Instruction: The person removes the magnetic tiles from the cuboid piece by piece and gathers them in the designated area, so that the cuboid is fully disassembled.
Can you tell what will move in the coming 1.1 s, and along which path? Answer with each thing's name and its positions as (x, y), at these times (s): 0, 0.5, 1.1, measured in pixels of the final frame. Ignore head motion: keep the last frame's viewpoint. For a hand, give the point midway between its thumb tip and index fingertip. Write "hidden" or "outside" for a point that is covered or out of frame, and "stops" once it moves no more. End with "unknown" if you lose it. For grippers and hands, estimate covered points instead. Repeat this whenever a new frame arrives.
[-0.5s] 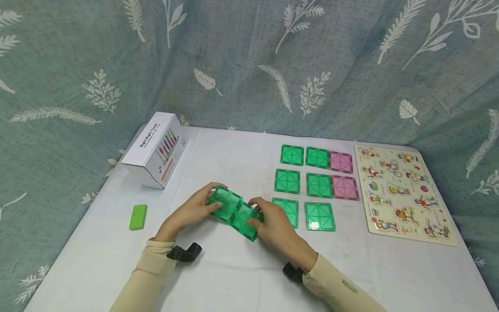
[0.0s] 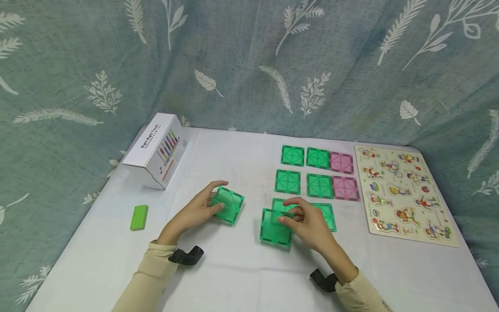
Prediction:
green square magnetic tile: (227, 205) (244, 229) (265, 244)
green square magnetic tile: (276, 228) (353, 215) (355, 220)
left hand: (217, 194) (237, 214) (259, 232)
right hand: (271, 212) (347, 197) (348, 201)

